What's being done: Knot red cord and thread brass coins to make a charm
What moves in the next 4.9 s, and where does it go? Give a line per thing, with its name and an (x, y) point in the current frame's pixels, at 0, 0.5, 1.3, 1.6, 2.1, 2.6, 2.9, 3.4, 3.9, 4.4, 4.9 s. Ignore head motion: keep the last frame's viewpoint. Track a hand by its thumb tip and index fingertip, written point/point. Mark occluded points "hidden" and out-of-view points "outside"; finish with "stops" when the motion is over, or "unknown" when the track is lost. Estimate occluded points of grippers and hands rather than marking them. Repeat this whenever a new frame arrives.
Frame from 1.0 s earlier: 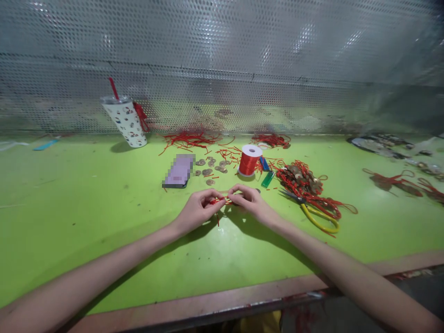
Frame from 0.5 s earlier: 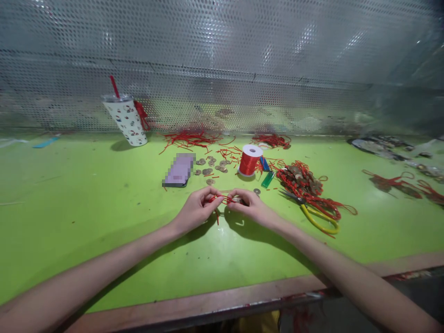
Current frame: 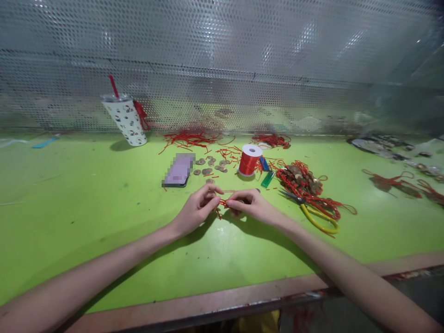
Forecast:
red cord charm with brass coins: (223, 203) (224, 205) (229, 200) (229, 200) (230, 199) (229, 203) (232, 202) (240, 202) (235, 205) (229, 202) (229, 202)
left hand: (222, 198)/(222, 196) (222, 196)/(223, 194) (221, 199)/(223, 198) (223, 198)/(222, 203) (218, 193)/(218, 192) (219, 215)/(228, 214) (224, 220)/(231, 225) (230, 226)/(240, 228) (234, 202)/(229, 213) (231, 202)/(227, 206) (233, 205)/(228, 205)
right hand: (225, 203)/(226, 212) (224, 209)/(226, 212) (224, 201)/(221, 204) (225, 200)/(224, 206) (225, 199)/(232, 209) (224, 200)/(231, 211) (228, 191)/(230, 201) (234, 184)/(233, 193) (230, 189)/(228, 196) (227, 194)/(222, 194) (228, 194)/(223, 198)

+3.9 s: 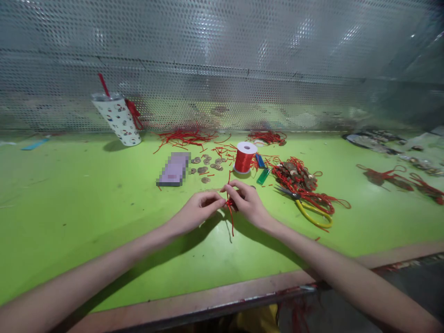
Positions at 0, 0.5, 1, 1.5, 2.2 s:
left hand: (229, 200)/(225, 211) (226, 200)/(222, 204) (228, 202)/(223, 203) (228, 204)/(224, 208) (233, 211)/(226, 214)

